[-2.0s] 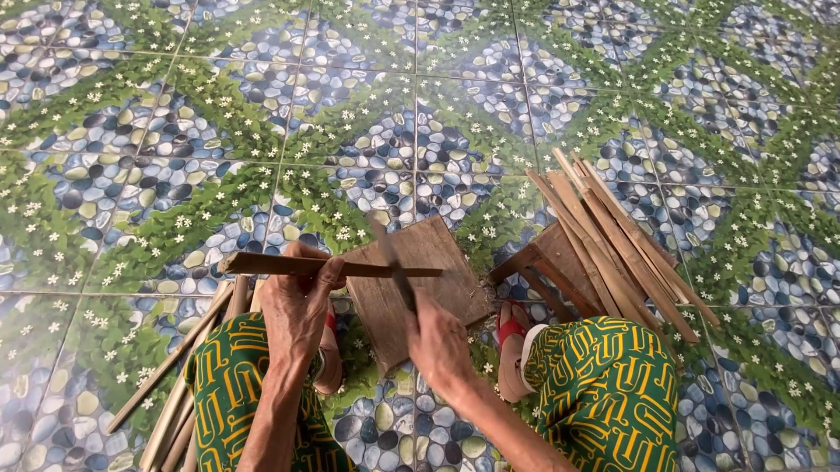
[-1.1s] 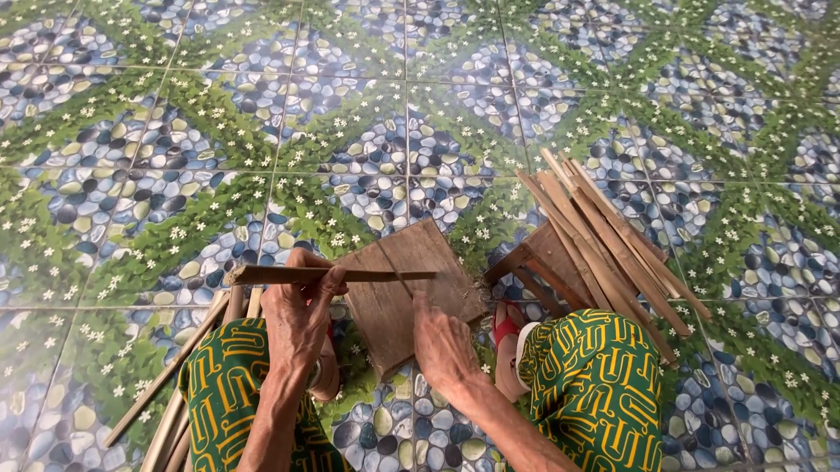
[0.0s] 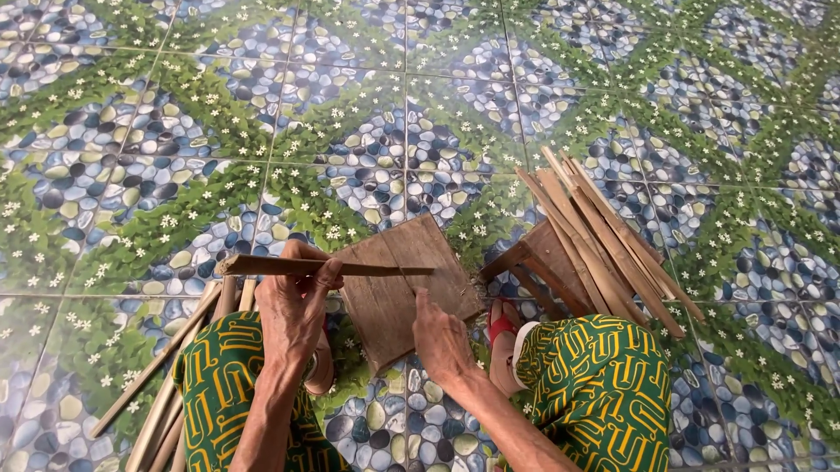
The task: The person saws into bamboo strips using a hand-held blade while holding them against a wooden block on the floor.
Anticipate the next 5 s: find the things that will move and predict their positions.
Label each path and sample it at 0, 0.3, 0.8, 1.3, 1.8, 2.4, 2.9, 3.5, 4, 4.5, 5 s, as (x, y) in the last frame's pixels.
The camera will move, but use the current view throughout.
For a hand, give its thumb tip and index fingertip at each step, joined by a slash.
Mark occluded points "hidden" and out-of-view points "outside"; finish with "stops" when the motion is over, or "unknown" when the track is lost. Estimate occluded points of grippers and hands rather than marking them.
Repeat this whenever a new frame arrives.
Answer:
long flat bamboo strip: (331, 269) (330, 267) (326, 267) (310, 262) (432, 244) (419, 258) (345, 242) (330, 269) (342, 280) stops
dark-bladed knife with orange wooden handle: (423, 307) (426, 304) (448, 310) (446, 315) (551, 235) (467, 271) (452, 275) (422, 296) (410, 317) (425, 313) (445, 315)
left hand: (335, 257)/(331, 266) (335, 256)/(329, 264) (332, 257)/(327, 264) (305, 248)/(308, 253) (348, 252)/(362, 258) (414, 269)/(406, 282) (375, 248)/(380, 247) (348, 265)/(336, 263) (353, 278)/(346, 277) (355, 281)/(349, 278) (360, 282)/(354, 281)
right hand: (422, 323)/(417, 293) (424, 318)/(421, 291) (441, 323)/(443, 303) (433, 295)/(431, 314) (543, 224)/(534, 235) (436, 274)/(439, 273) (444, 267)/(438, 288) (418, 299)/(415, 292) (411, 325)/(401, 293) (420, 307)/(413, 333) (436, 307)/(433, 319)

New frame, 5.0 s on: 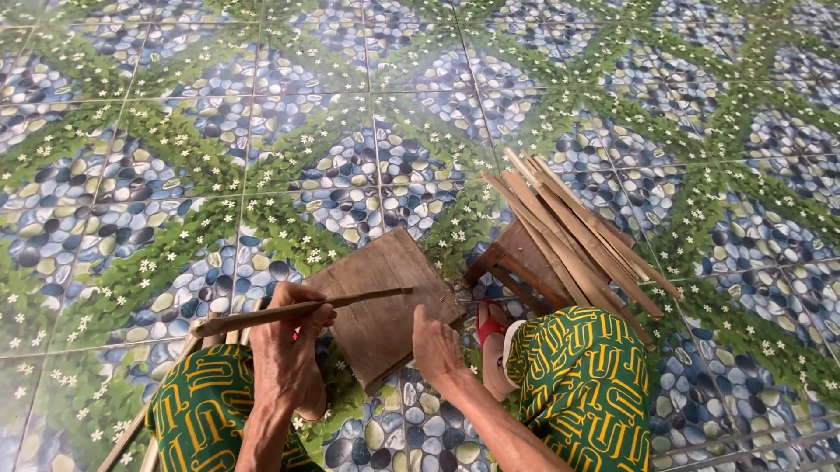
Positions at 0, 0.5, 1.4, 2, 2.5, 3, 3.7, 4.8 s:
dark-bladed knife with orange wooden handle: (425, 328) (429, 325) (417, 329) (426, 330) (433, 330) (427, 334) (401, 344) (432, 333)
left hand: (326, 305)/(320, 304) (322, 302)/(326, 298) (335, 302)/(338, 295) (329, 305)/(336, 303) (333, 309)/(338, 305) (326, 310)/(332, 302) (339, 315)/(331, 321) (328, 305)/(320, 309)
right hand: (416, 320)/(415, 333) (427, 321)/(420, 325) (399, 328)/(405, 308) (414, 330)/(412, 321) (422, 331)/(423, 321) (412, 333)/(414, 311) (393, 331)/(380, 304) (424, 312)/(421, 350)

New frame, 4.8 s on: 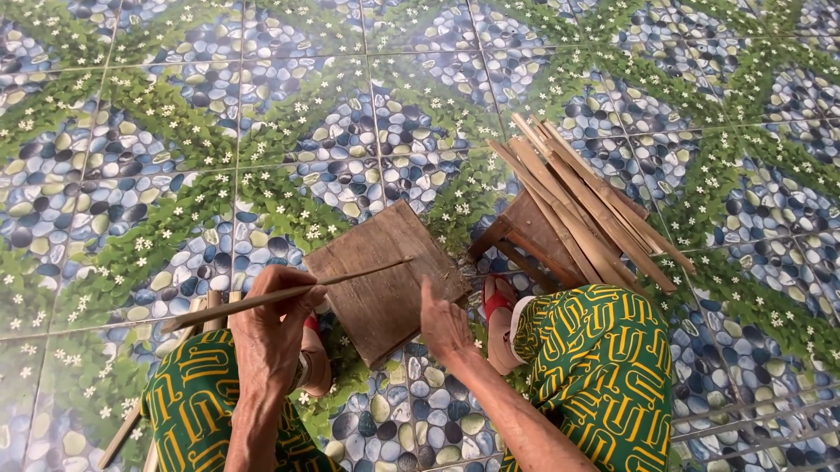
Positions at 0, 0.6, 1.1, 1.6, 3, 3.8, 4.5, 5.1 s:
long flat bamboo strip: (302, 288) (365, 284) (417, 313) (424, 240) (350, 228) (351, 230) (342, 233) (333, 236)
dark-bladed knife with orange wooden handle: (434, 309) (475, 262) (494, 243) (507, 223) (438, 267) (445, 255) (456, 248) (461, 251)
left hand: (323, 286)/(314, 291) (338, 312)/(348, 290) (392, 320)/(426, 289) (399, 295)/(405, 282) (360, 234)/(349, 233) (354, 235)/(350, 235) (348, 239)/(344, 246) (340, 240)/(333, 248)
right hand: (426, 288)/(423, 326) (471, 233)/(461, 235) (482, 219)/(470, 225) (485, 216)/(471, 220) (422, 233)/(417, 203) (419, 220)/(411, 202) (440, 215)/(439, 187) (445, 212)/(439, 195)

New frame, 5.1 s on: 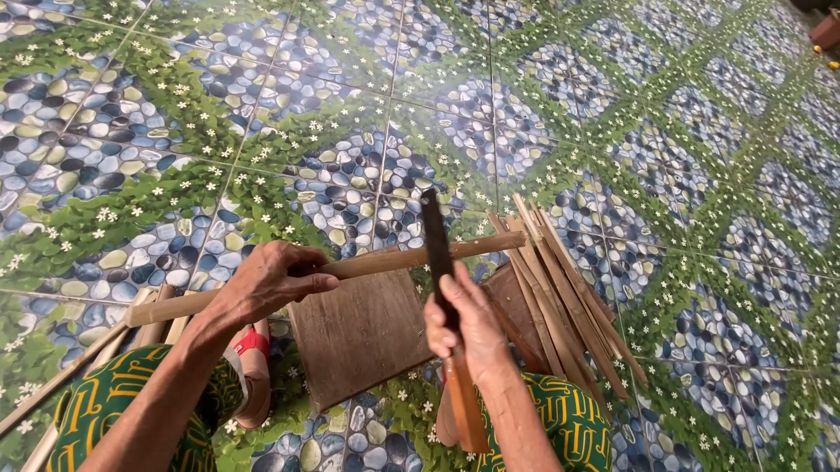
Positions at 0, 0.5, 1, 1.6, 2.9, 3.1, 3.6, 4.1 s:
long flat bamboo strip: (331, 273) (318, 273) (313, 270) (315, 266) (337, 272) (332, 270) (329, 273) (319, 270)
dark-bladed knife with orange wooden handle: (451, 320) (493, 309) (438, 325) (468, 314) (412, 336) (434, 327) (418, 337) (444, 326)
right hand: (447, 279)/(442, 259) (492, 269)/(483, 252) (432, 280)/(424, 267) (463, 264)/(451, 258) (401, 294)/(402, 276) (423, 288)/(418, 268) (407, 294)/(409, 272) (431, 279)/(430, 260)

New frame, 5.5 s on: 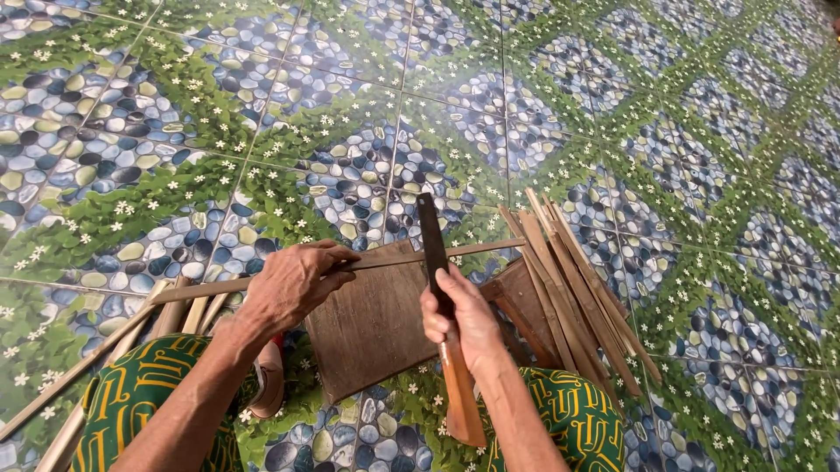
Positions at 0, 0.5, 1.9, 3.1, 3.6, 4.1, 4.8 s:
long flat bamboo strip: (341, 267) (345, 267) (331, 260) (324, 260) (352, 263) (345, 265) (337, 267)
dark-bladed knife with orange wooden handle: (448, 319) (433, 326) (455, 316) (492, 302) (406, 329) (433, 316) (465, 308)
left hand: (354, 273)/(352, 267) (357, 274)/(351, 270) (345, 262)/(337, 265) (345, 263)/(328, 270) (363, 273)/(359, 267) (356, 274)/(352, 272) (350, 273)/(348, 270)
right hand: (441, 273)/(433, 274) (423, 277)/(426, 266) (446, 268)/(437, 262) (492, 254)/(487, 263) (393, 294)/(395, 264) (421, 277)/(422, 253) (456, 265)/(451, 248)

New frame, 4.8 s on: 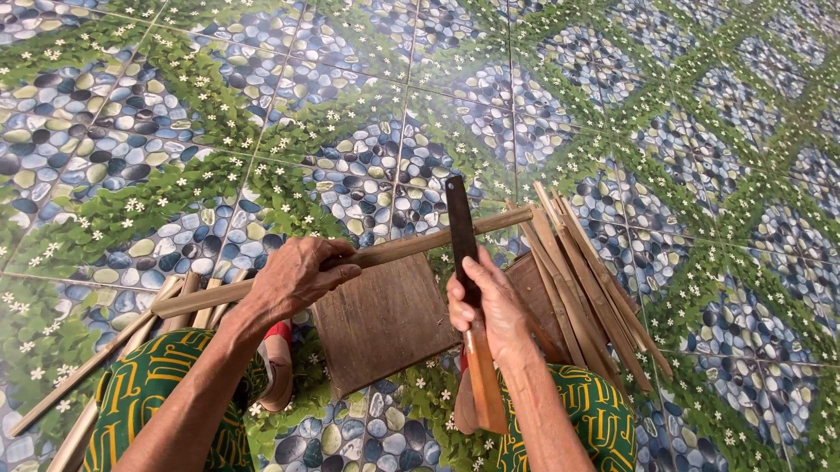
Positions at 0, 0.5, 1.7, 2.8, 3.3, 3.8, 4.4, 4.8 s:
long flat bamboo strip: (345, 262) (345, 262) (345, 256) (327, 254) (337, 261) stops
dark-bladed knife with orange wooden handle: (474, 304) (482, 304) (429, 316) (494, 301) (415, 328) (419, 324) (445, 318) (433, 320)
left hand: (358, 269)/(357, 266) (359, 268)/(358, 263) (357, 257)/(352, 256) (347, 255)/(339, 254) (358, 269)/(354, 253) stops
right hand: (464, 262)/(459, 243) (475, 259)/(467, 245) (420, 275)/(413, 255) (493, 254)/(486, 245) (403, 291)/(402, 267) (406, 285)/(412, 259) (431, 271)/(435, 247) (419, 278)/(426, 255)

